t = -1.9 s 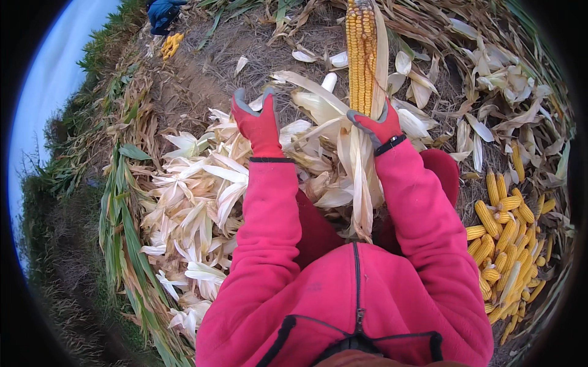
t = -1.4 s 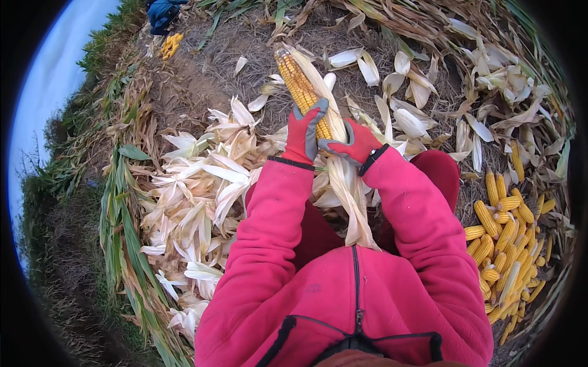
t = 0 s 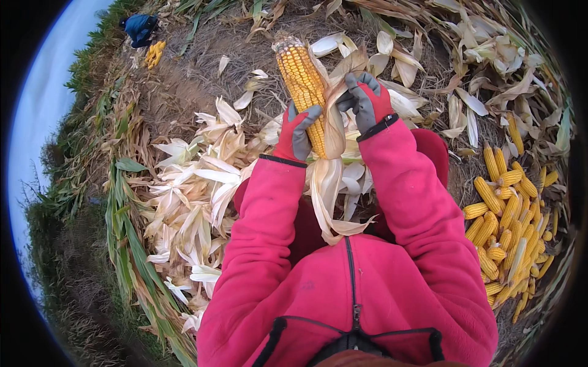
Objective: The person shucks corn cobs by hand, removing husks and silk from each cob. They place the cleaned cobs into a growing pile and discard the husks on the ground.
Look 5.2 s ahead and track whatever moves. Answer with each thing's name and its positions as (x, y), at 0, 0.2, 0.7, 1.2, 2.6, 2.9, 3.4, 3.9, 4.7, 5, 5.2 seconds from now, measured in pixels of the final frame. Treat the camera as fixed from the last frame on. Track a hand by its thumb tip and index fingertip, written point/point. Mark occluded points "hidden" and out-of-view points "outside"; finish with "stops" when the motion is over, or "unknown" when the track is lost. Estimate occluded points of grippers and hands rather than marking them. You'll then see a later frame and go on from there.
large yellow corn cob: (304, 94) (296, 97) (248, 108) (278, 98) (365, 94) (404, 91) (394, 103) (302, 163) (402, 100) (368, 111) (360, 113)
bunch of pale corn husks: (327, 179) (325, 167) (316, 125) (311, 163) (330, 179) (340, 174) (354, 196) (343, 191) (324, 181) (355, 204) (354, 205)
left hand: (314, 106)/(314, 89) (309, 104)/(312, 91) (231, 99)/(232, 93) (297, 96)/(266, 87) (363, 143)/(336, 93) (363, 156)/(357, 117) (375, 176)/(382, 156) (386, 198)/(387, 179) (342, 158)/(346, 146) (366, 181)/(369, 161) (366, 178)/(368, 160)
right hand: (348, 74)/(350, 85) (337, 90)/(338, 98) (373, 74)/(358, 74) (316, 113)/(325, 73) (370, 83)/(361, 59) (436, 65)/(416, 47) (428, 69)/(394, 52) (303, 185)/(303, 138) (439, 59)/(416, 58) (362, 96)/(365, 73) (354, 93)/(357, 74)

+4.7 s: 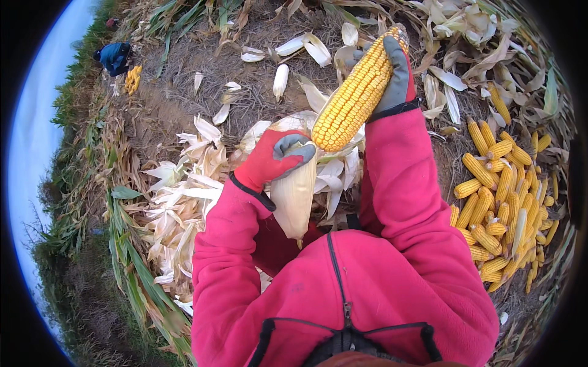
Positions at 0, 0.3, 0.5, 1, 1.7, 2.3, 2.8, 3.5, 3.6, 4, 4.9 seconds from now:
large yellow corn cob: (358, 94) (328, 111) (320, 115) (338, 126) (358, 115) (338, 97) (246, 113) (250, 115) (248, 115) (270, 120) (268, 130)
bunch of pale corn husks: (294, 188) (333, 204) (332, 205) (313, 217) hidden hidden hidden hidden hidden hidden hidden
left hand: (307, 163)/(311, 150) (339, 180)/(342, 159) (340, 177)/(340, 158) (344, 199)/(349, 176) (306, 186)/(317, 169) (326, 165)/(314, 122) (202, 116)/(217, 95) (259, 118)/(262, 106) (261, 120)/(262, 108) (285, 150)/(268, 121) (279, 147)/(267, 125)
right hand: (391, 42)/(368, 47) (311, 99)/(316, 74) (303, 99)/(307, 76) (318, 86)/(319, 84) (389, 56)/(344, 55) (388, 61)/(352, 61) (308, 101)/(270, 98) (273, 158)/(279, 116) (276, 153)/(282, 112) (276, 133)/(279, 95) (291, 113)/(289, 112)

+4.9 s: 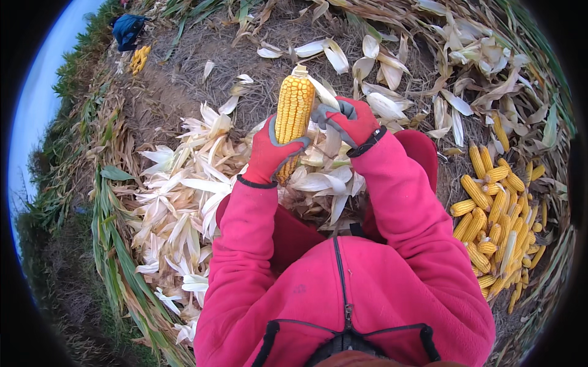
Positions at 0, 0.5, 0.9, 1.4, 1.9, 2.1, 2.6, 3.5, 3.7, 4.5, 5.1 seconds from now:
large yellow corn cob: (293, 124) (337, 151) (262, 120) (266, 119) (281, 124) (272, 119) (278, 122) (323, 145) (338, 158) (268, 125) (519, 113)
left hand: (302, 143)/(292, 119) (333, 179)/(341, 142) (264, 127)/(284, 103) (275, 130)/(283, 106) (285, 128)/(294, 117) (274, 123)/(286, 108) (281, 128)/(290, 113) (316, 151)/(338, 141) (335, 167)/(354, 155) (251, 126)/(283, 113) (293, 116)/(296, 104)
right hand: (324, 109)/(320, 109) (403, 78)/(401, 95) (322, 123)/(328, 98) (294, 167)/(296, 144) (362, 84)/(341, 94) (320, 121)/(318, 112) (310, 136)/(307, 138) (347, 83)/(344, 73) (386, 79)/(358, 85) (313, 106)/(307, 109) (509, 139)/(486, 87)

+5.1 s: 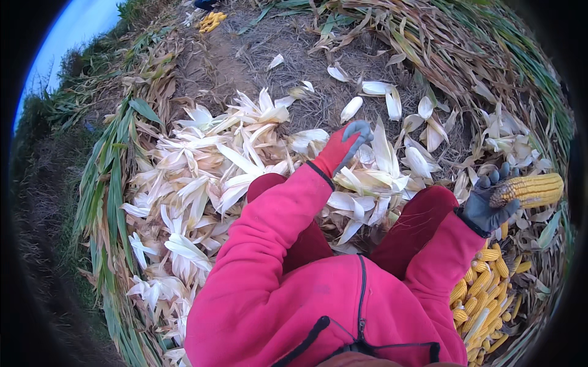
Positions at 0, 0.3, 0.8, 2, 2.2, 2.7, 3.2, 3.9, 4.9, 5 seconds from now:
smaller corn cob with pale husk: (351, 109) (351, 109) (351, 109) (351, 109) (351, 109) (351, 109) (351, 109) (353, 108) (402, 132) (398, 145)
left hand: (364, 133)/(367, 126) (377, 142)/(380, 134) (367, 133)/(364, 120) (366, 230)/(372, 218) (339, 205)/(334, 200) (338, 122)/(335, 123) (346, 127)/(335, 122) (340, 123)/(334, 124) (372, 101)/(370, 114) (363, 108)/(364, 121)
right hand: (516, 208)/(511, 167) (468, 187)/(462, 150) (462, 170)/(450, 155) (454, 192)/(430, 179) (467, 196)/(450, 181) (462, 187)/(443, 176) (466, 191)/(451, 182) (454, 190)/(445, 181) (415, 180)/(434, 155) (395, 177)/(416, 141)

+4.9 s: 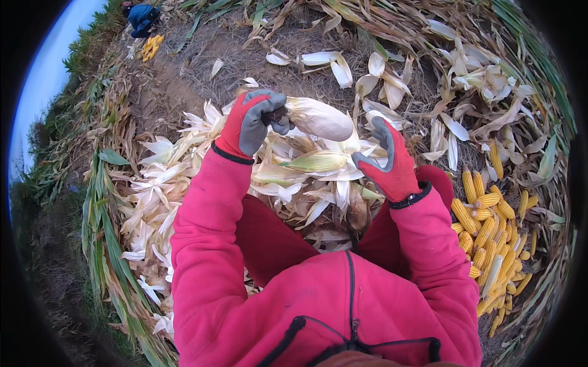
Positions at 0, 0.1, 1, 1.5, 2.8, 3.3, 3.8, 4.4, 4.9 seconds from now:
smaller corn cob with pale husk: (315, 118) (314, 135) (300, 129) (296, 122) (276, 125) (254, 115) (274, 125) (274, 133) (273, 140)
left hand: (274, 95)/(277, 110) (265, 109)/(270, 121) (309, 146)/(306, 131) (306, 146)/(291, 121) (275, 111)/(283, 107) (244, 95)/(237, 95) (250, 98)/(260, 99) (239, 108)/(258, 106) (235, 100)/(262, 109)
right hand: (358, 161)/(376, 124) (334, 165)/(349, 116) (311, 117)/(318, 110) (311, 102)/(319, 112) (297, 132)/(290, 132) (295, 155)/(297, 143) (283, 160)/(299, 119) (291, 167)/(296, 121) (300, 174)/(287, 134)

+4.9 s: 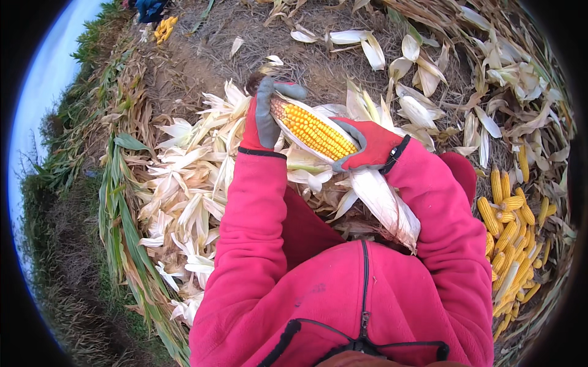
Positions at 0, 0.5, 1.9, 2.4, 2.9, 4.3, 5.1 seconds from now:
smaller corn cob with pale husk: (314, 130) (333, 135) (434, 81) (409, 90) (425, 84) (396, 107) (362, 120)
left hand: (266, 81)/(297, 92) (273, 97)/(288, 107) (273, 88)/(289, 94) (348, 114)/(335, 96) (334, 99)/(343, 117) (390, 154)/(383, 119) (337, 105)/(369, 108)
right hand: (341, 168)/(325, 121) (370, 169)/(352, 113) (461, 65)/(438, 61) (402, 76)/(412, 69) (427, 68)/(426, 66) (412, 82)/(391, 83) (344, 137)/(356, 88)

